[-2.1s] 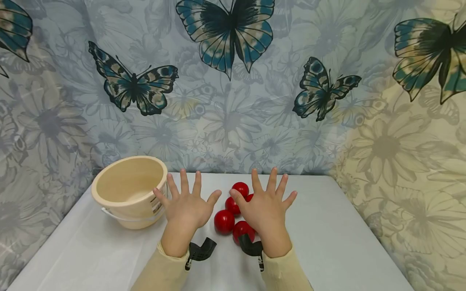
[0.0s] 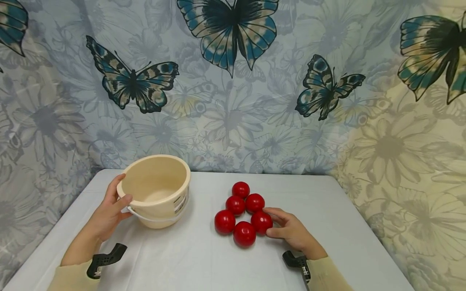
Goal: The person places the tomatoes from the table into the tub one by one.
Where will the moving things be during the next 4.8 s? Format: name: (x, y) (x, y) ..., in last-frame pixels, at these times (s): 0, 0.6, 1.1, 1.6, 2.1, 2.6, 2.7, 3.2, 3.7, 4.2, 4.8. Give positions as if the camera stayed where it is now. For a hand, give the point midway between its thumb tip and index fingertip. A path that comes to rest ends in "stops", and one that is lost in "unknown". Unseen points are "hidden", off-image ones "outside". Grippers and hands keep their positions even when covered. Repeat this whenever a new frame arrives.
cream plastic tub: (155, 192) (165, 192) (165, 192) (165, 193) (168, 193) stops
red tomato: (261, 222) (262, 223) (270, 220) (279, 210) (271, 192) (248, 179) (241, 177) (212, 174) (195, 175) (182, 177) (178, 175)
left hand: (134, 184) (144, 183) (145, 183) (145, 183) (149, 184) stops
right hand: (270, 220) (270, 222) (279, 219) (290, 207) (284, 187) (260, 172) (254, 171) (221, 168) (202, 169) (187, 171) (183, 170)

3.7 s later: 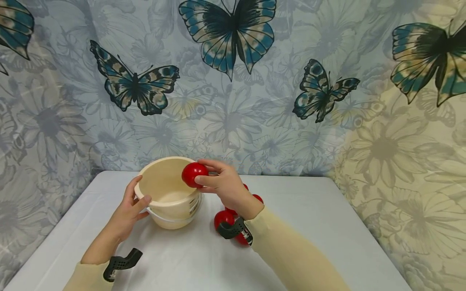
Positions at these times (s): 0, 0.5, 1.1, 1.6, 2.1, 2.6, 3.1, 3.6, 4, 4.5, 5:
red tomato: (195, 175) (182, 177) (179, 175) (172, 184) (174, 192) (176, 201) hidden hidden hidden hidden hidden
right hand: (202, 169) (188, 171) (183, 170) (184, 171) (183, 173) (184, 172) (202, 186) (243, 196) (271, 208) (268, 225) (259, 230)

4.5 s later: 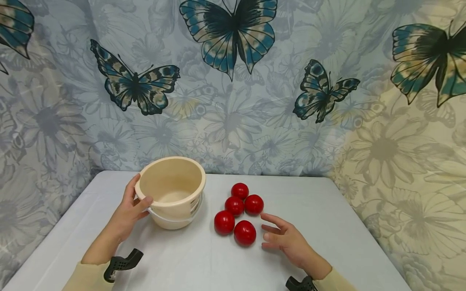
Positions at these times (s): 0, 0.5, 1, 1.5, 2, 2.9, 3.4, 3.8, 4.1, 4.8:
red tomato: (245, 233) (245, 233) (245, 233) (245, 233) (246, 235) (251, 234) (256, 226) (258, 222) (258, 221) (244, 210)
right hand: (268, 225) (259, 230) (252, 229) (248, 229) (248, 232) (256, 229) (261, 221) (263, 217) (262, 216) (247, 204)

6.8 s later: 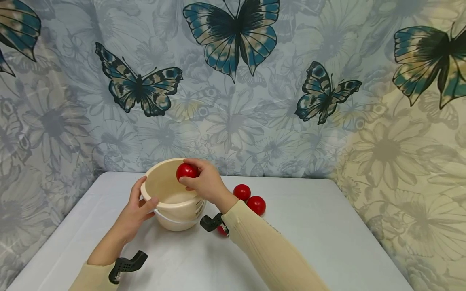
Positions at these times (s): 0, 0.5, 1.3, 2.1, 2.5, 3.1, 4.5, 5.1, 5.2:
red tomato: (187, 174) (171, 197) stops
right hand: (186, 170) (190, 170) (207, 168) (253, 202) (275, 210) (287, 216) (277, 203) (269, 200) (268, 201)

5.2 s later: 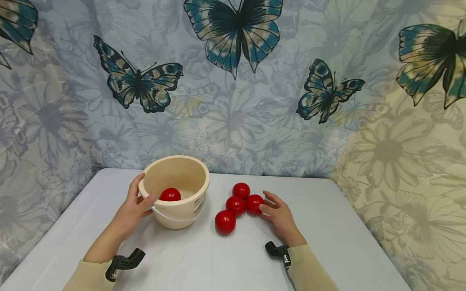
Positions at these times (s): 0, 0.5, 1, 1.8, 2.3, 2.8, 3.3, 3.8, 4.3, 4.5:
red tomato: (254, 205) (256, 205) (256, 206) (259, 204) (263, 200) (269, 194) (265, 187) (259, 188) (242, 181) (230, 178)
right hand: (268, 200) (259, 201) (261, 202) (267, 199) (272, 195) (277, 188) (274, 181) (266, 181) (247, 175) (235, 172)

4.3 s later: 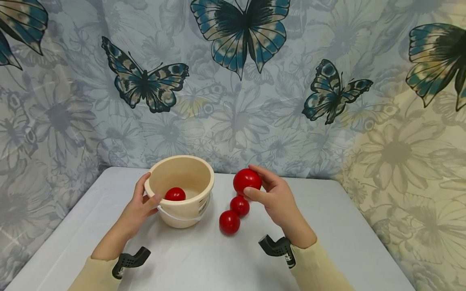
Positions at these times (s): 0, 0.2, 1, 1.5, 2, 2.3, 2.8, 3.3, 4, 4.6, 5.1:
red tomato: (247, 183) (235, 179) (201, 169) (200, 169) (192, 197) stops
right hand: (252, 177) (240, 173) (204, 163) (203, 163) (202, 165) (203, 165) (217, 161) (253, 173) (261, 213) (248, 222) (239, 222)

